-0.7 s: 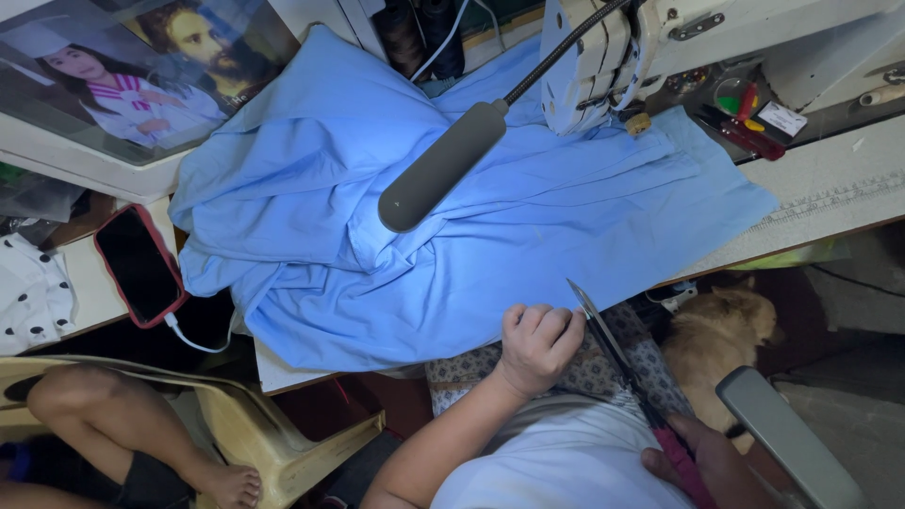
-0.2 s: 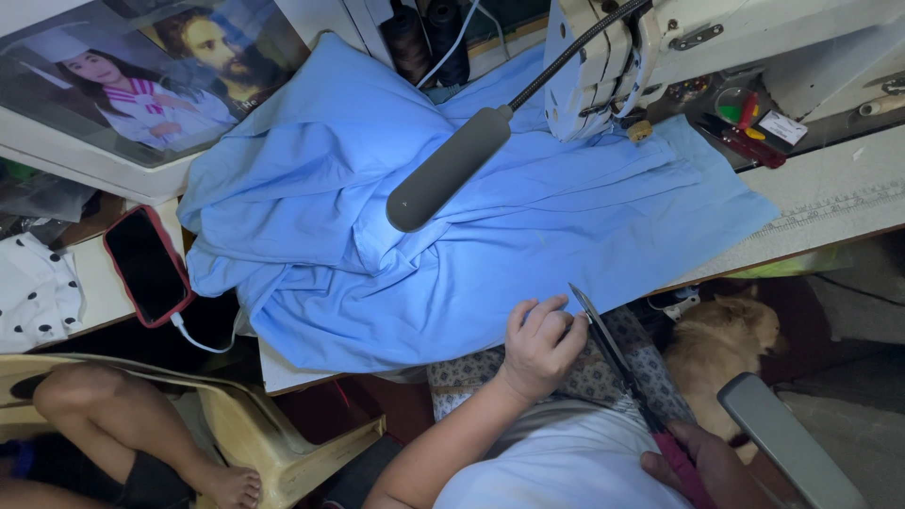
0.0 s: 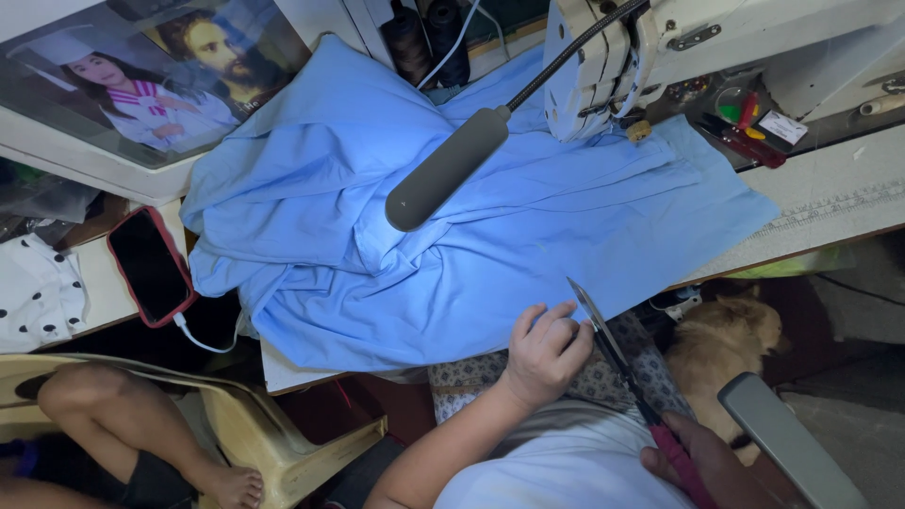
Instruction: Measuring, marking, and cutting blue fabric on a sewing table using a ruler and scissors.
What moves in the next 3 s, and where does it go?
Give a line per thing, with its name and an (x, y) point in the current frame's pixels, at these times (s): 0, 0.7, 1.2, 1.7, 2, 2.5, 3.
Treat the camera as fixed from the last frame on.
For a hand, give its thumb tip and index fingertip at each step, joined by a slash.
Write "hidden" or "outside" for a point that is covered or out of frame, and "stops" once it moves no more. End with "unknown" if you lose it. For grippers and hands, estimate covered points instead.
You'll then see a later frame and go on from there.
left hand: (583, 321)/(587, 331) (585, 331)/(587, 338) (585, 329)/(588, 340) (584, 329)/(584, 335) (539, 316)/(550, 307) (545, 313)/(536, 273) (547, 314)/(531, 265)
right hand: (638, 450)/(640, 443) (651, 461)/(655, 433) (643, 454)/(656, 451) (641, 453)/(666, 456) (640, 452)/(659, 454) (638, 451)/(645, 447) (639, 443)/(643, 426)

